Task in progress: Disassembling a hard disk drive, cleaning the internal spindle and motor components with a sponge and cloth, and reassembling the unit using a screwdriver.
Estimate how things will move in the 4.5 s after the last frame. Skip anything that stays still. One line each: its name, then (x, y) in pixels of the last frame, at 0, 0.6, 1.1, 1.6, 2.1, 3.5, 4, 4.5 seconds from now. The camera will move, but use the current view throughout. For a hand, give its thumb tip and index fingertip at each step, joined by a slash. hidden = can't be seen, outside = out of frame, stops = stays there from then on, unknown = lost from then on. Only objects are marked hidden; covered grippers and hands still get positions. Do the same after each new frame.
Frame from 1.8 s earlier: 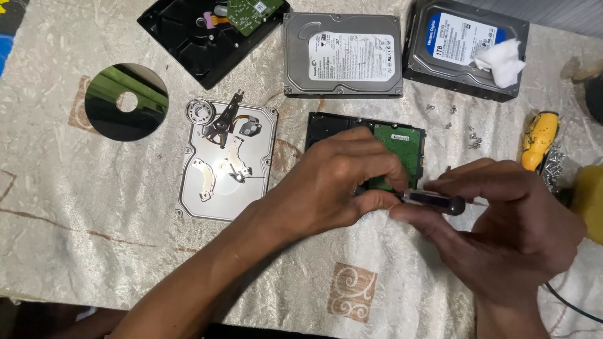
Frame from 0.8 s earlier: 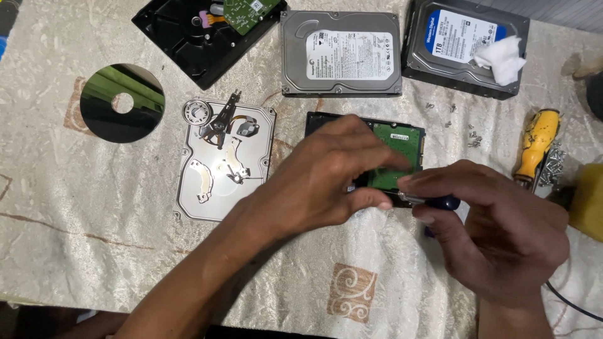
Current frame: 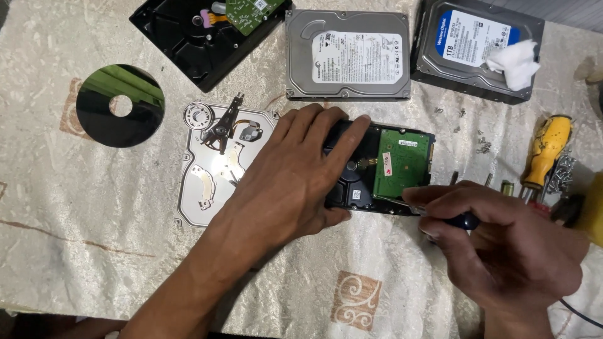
black hard drive base with silver spindle and rectangular green circuit board: (373, 168) (373, 168) (374, 169) (374, 169) (374, 171) (400, 187) (438, 219) (426, 175)
screwdriver with dark blue and clear handle: (439, 217) (434, 212) (434, 212) (431, 217) (541, 211) (584, 169) (546, 181) (551, 176)
left hand: (347, 218)/(364, 118) (347, 221)/(365, 115) (350, 219)/(364, 116) (362, 223)/(368, 114) (351, 223)/(367, 109) (389, 241)/(380, 135) (399, 267)/(417, 181) (347, 151)/(404, 175)
right hand: (427, 221)/(432, 212) (419, 220)/(436, 196) (421, 220)/(433, 190) (412, 221)/(423, 195) (602, 194)/(587, 173) (554, 171)/(531, 156) (558, 181)/(502, 156) (503, 181)/(505, 160)

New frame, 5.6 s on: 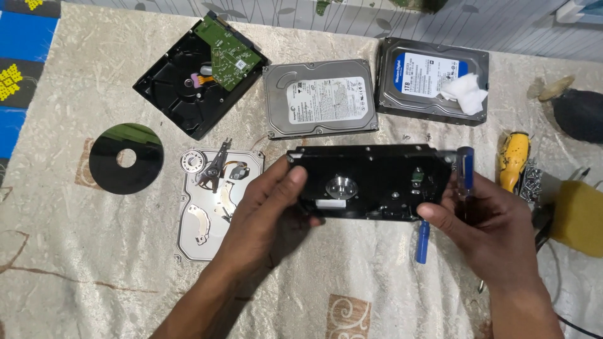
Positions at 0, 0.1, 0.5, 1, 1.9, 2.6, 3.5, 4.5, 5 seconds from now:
black hard drive base with silver spindle and rectangular green circuit board: (370, 184) (377, 188) (342, 221) (317, 222) (318, 223) (343, 200) (357, 201) (372, 200) (350, 223)
screwdriver with dark blue and clear handle: (464, 188) (477, 194) (430, 281) (384, 278) (469, 211) (436, 201) (450, 201) (469, 231) (408, 285)
left hand: (305, 175)/(320, 174) (281, 172)/(331, 164) (250, 199)/(295, 132) (221, 181)/(273, 126) (244, 169)/(298, 137) (278, 189)/(296, 123) (350, 209)/(305, 139) (301, 203)/(311, 182) (276, 249)/(291, 232)
right hand: (421, 209)/(447, 217) (428, 218)/(442, 191) (431, 250)/(408, 234) (399, 250)/(377, 250) (436, 205)/(416, 212) (410, 208)/(405, 190) (419, 202)/(410, 180) (453, 234)/(438, 189) (409, 279)/(390, 258)

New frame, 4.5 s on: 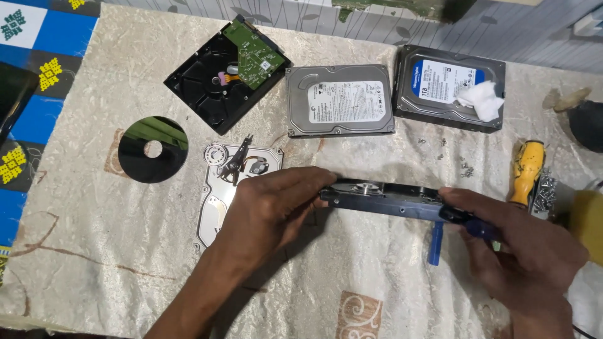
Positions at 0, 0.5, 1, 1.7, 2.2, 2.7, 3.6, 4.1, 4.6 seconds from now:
black hard drive base with silver spindle and rectangular green circuit board: (388, 199) (365, 220) (363, 217) stops
screwdriver with dark blue and clear handle: (484, 232) (422, 282) (414, 273) (411, 269) (491, 255) (474, 254) (451, 256) stops
left hand: (322, 195)/(334, 175) (294, 240)/(310, 224) (315, 246)/(309, 218) (309, 244)/(310, 216) (314, 251)/(320, 230) (347, 271)/(338, 264) (340, 256)/(335, 201) (328, 264)/(330, 189) (317, 245)/(327, 192)
right hand: (467, 236)/(453, 191) (422, 278)/(404, 256) (423, 280)/(399, 248) (419, 276)/(396, 243) (477, 253)/(475, 227) (462, 246)/(485, 227) unknown

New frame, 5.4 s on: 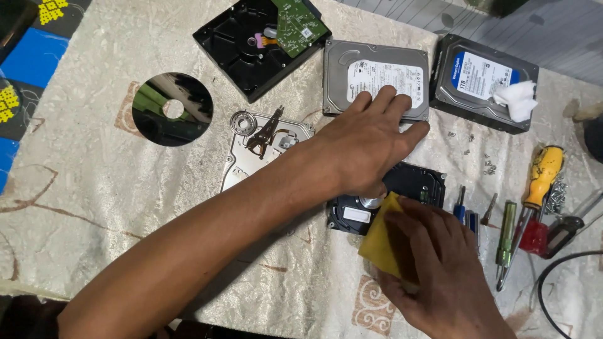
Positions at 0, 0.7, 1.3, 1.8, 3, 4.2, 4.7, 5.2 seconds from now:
yellow sponge: (388, 240) (430, 238) (410, 231) (394, 228) (403, 214) (390, 227) (379, 232) (364, 227)
left hand: (373, 198)/(421, 130) (378, 197)/(408, 132) (374, 197)/(414, 125) (373, 196)/(412, 126) (374, 204)/(426, 117) (373, 204)/(417, 121) (380, 209)/(410, 124) (375, 203)/(419, 119)
right hand: (379, 271)/(392, 217) (408, 247)/(429, 219) (392, 241)/(415, 211) (407, 229)/(411, 219) (413, 226)/(395, 198) (402, 234)/(392, 202) (392, 246)/(383, 207) (390, 231)/(369, 206)

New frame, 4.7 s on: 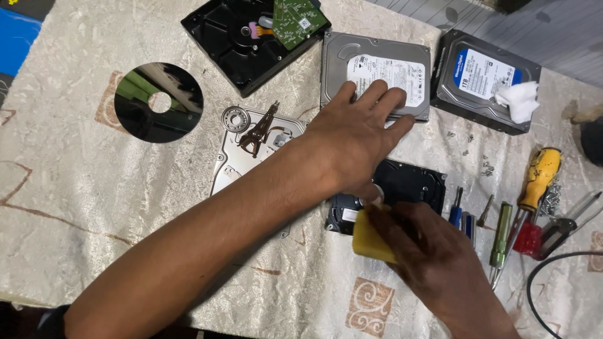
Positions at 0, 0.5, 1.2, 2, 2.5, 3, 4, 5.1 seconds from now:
yellow sponge: (373, 235) (358, 231) (368, 237) (374, 246) (405, 240) (372, 234) (367, 230) (375, 216)
left hand: (375, 210)/(407, 124) (369, 204)/(417, 119) (370, 203)/(417, 118) (376, 206)/(400, 120) (374, 205)/(413, 115) (361, 185)/(421, 114) (360, 193)/(420, 111) (355, 177)/(419, 110)
right hand: (385, 248)/(377, 210) (383, 234)/(364, 209) (388, 233)/(375, 212) (386, 250)/(385, 218) (402, 253)/(406, 218) (389, 243)/(378, 206) (372, 239)/(372, 217) (360, 226)/(366, 213)

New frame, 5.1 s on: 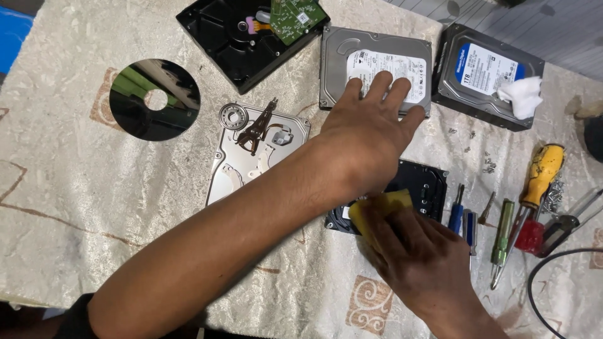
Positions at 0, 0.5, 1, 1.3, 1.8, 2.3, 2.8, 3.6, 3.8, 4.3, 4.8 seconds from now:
black hard drive base with silver spindle and rectangular green circuit board: (396, 186) (396, 191) (391, 193) (396, 191) (406, 192) (405, 194) (407, 192) (412, 192) (401, 197) (403, 187) (399, 186)
yellow sponge: (377, 213) (379, 218) (412, 213) (384, 216) (391, 219) (399, 218) (407, 214) (392, 211) (405, 215) (393, 205) (401, 205)
left hand: (357, 173)/(422, 105) (359, 185)/(420, 106) (374, 196)/(420, 105) (365, 181)/(419, 107) (361, 178)/(415, 107) (371, 165)/(418, 106) (368, 182)/(413, 106) (377, 218)/(405, 107) (367, 168)/(410, 104) (356, 169)/(433, 97) (361, 179)/(432, 94)
right hand: (362, 223)/(368, 210) (364, 233)/(378, 212) (395, 222)/(405, 204) (367, 231)/(377, 217) (369, 232)/(381, 217) (375, 227)/(382, 215) (372, 226)/(383, 213) (356, 224)/(365, 224) (380, 227)/(381, 219) (360, 225)/(361, 212) (377, 222)/(380, 207)

